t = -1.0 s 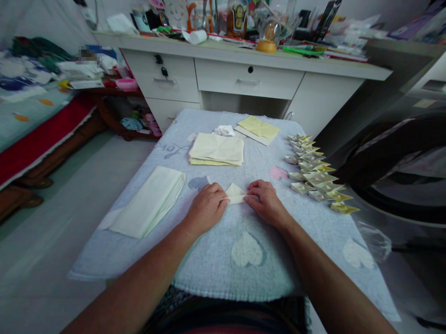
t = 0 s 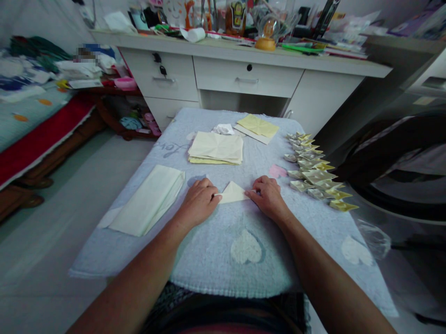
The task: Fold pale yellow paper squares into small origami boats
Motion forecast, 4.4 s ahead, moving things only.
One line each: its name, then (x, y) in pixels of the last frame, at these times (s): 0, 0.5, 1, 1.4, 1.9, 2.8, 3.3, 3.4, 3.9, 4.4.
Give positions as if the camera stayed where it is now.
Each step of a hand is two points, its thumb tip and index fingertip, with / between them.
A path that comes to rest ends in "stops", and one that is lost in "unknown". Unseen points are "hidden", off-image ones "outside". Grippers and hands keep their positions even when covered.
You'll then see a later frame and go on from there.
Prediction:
left hand: (220, 196)/(218, 200) (219, 197)/(215, 201) (218, 198)/(217, 199) (224, 204)/(237, 203) (222, 206)/(237, 204) (231, 197)/(230, 200) (223, 199)/(219, 198) (221, 200)/(218, 199) (215, 201)/(217, 200) (214, 201)/(215, 201)
right hand: (246, 192)/(251, 196) (247, 191)/(253, 196) (249, 191)/(254, 196) (248, 191)/(254, 195) (249, 190)/(254, 194) (237, 197)/(239, 196) (228, 198)/(239, 196) (227, 198)/(238, 195) (239, 197)/(245, 193) (255, 194)/(256, 189)

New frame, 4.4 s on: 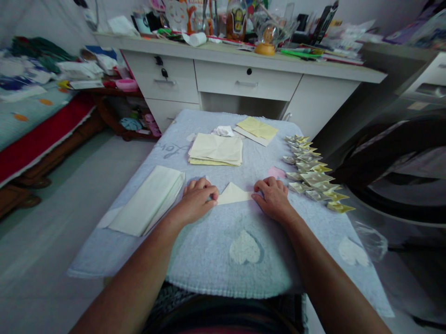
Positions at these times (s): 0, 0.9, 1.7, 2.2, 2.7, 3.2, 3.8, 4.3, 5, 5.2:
small folded pale yellow paper: (233, 194) (232, 194) (233, 193) (232, 190) (243, 187) (242, 185) (242, 187) (240, 190) (248, 191) (244, 196)
left hand: (213, 202)/(215, 202) (231, 209)/(234, 198) (230, 194)/(230, 196) (221, 186)/(220, 187) (237, 199)/(238, 191) (240, 206)/(237, 192) (240, 204)/(237, 193) (238, 201)/(236, 191) (241, 205)/(234, 186) (236, 191)/(237, 184)
right hand: (254, 195)/(255, 190) (238, 202)/(235, 196) (233, 202)/(234, 195) (243, 194)/(240, 195) (239, 194)/(243, 192) (237, 197)/(241, 197) (237, 198)/(241, 199) (238, 197)/(239, 198) (244, 195)/(244, 195) (243, 200)/(241, 200)

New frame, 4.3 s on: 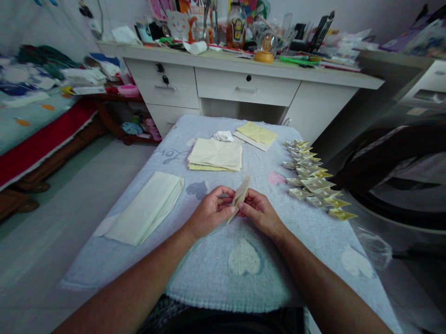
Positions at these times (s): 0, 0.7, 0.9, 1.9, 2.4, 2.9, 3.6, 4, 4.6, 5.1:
small folded pale yellow paper: (240, 197) (248, 198) (244, 203) (242, 218) (241, 218) (239, 214) (235, 210) (234, 211) (235, 210) (236, 205)
left hand: (238, 208)/(235, 198) (241, 212)/(234, 192) (236, 198)/(236, 190) (237, 200)/(241, 200) (235, 200)/(239, 202) (233, 197)/(233, 201) (228, 194)/(226, 200) (230, 194)/(227, 200) (223, 187)/(228, 191) (232, 200)/(233, 192)

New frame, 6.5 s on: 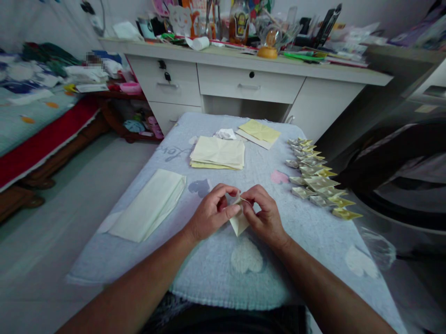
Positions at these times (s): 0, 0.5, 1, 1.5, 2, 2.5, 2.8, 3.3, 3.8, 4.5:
small folded pale yellow paper: (238, 216) (241, 217) (238, 221) (238, 221) (240, 217) (239, 216) (241, 211) (242, 206) (236, 197) (235, 201)
left hand: (239, 207)/(240, 195) (238, 200)/(234, 201) (238, 200)/(234, 206) (238, 200)/(233, 205) (235, 200)/(233, 194) (237, 203)/(236, 205) (231, 202)/(238, 197) (238, 207)/(236, 210) (231, 196)/(228, 200) (230, 195)/(227, 203)
right hand: (246, 203)/(240, 201) (244, 203)/(240, 205) (239, 209)/(239, 208) (240, 210)/(236, 210) (239, 203)/(244, 202) (239, 202)/(244, 204) (242, 197)/(246, 202) (249, 190)/(249, 192) (241, 201)/(245, 188) (243, 196)/(244, 205)

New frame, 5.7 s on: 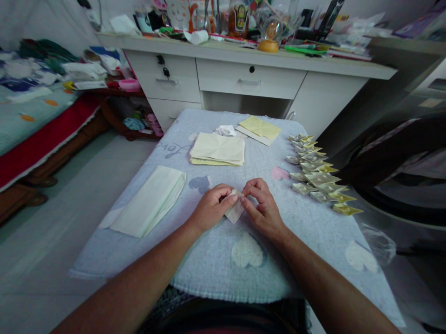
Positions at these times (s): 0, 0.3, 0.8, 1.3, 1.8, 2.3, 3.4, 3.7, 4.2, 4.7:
small folded pale yellow paper: (235, 208) (235, 208) (233, 210) (233, 209) (237, 207) (234, 207) (231, 201) stops
left hand: (238, 196)/(235, 204) (238, 196)/(235, 205) (233, 198)/(234, 202) (232, 197)/(232, 204) (235, 199)/(235, 204) (235, 193)/(235, 200) (233, 191)/(233, 193) (232, 190)/(232, 190) (231, 189)/(228, 190) (231, 188)/(227, 190)
right hand: (243, 197)/(241, 200) (244, 197)/(243, 201) (239, 201)/(239, 204) (240, 201)/(239, 204) (247, 193)/(244, 195) (240, 198)/(239, 202) (240, 200)/(242, 196) (239, 200)/(241, 200) (237, 200)/(240, 205) (237, 199)/(243, 190)

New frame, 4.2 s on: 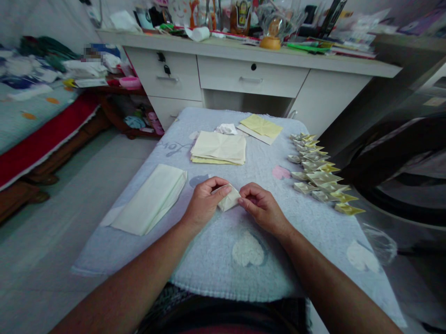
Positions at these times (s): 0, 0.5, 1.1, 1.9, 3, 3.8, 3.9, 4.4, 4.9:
small folded pale yellow paper: (229, 198) (231, 197) (232, 197) (232, 199) (235, 205) (228, 207) (228, 207) (227, 199) (229, 203)
left hand: (232, 187)/(229, 189) (232, 187)/(228, 188) (232, 187)/(230, 185) (230, 187)/(226, 190) (238, 195)/(235, 201) (233, 190)/(231, 195) (233, 190)/(231, 196) (225, 181)/(224, 188) (236, 193)/(231, 185)
right hand: (239, 199)/(241, 203) (238, 198)/(244, 189) (239, 197)/(243, 202) (243, 191)/(245, 197) (239, 196)/(240, 203) (237, 199)/(243, 208) (237, 200)/(241, 209) (238, 200)/(241, 203) (241, 200)/(242, 206)

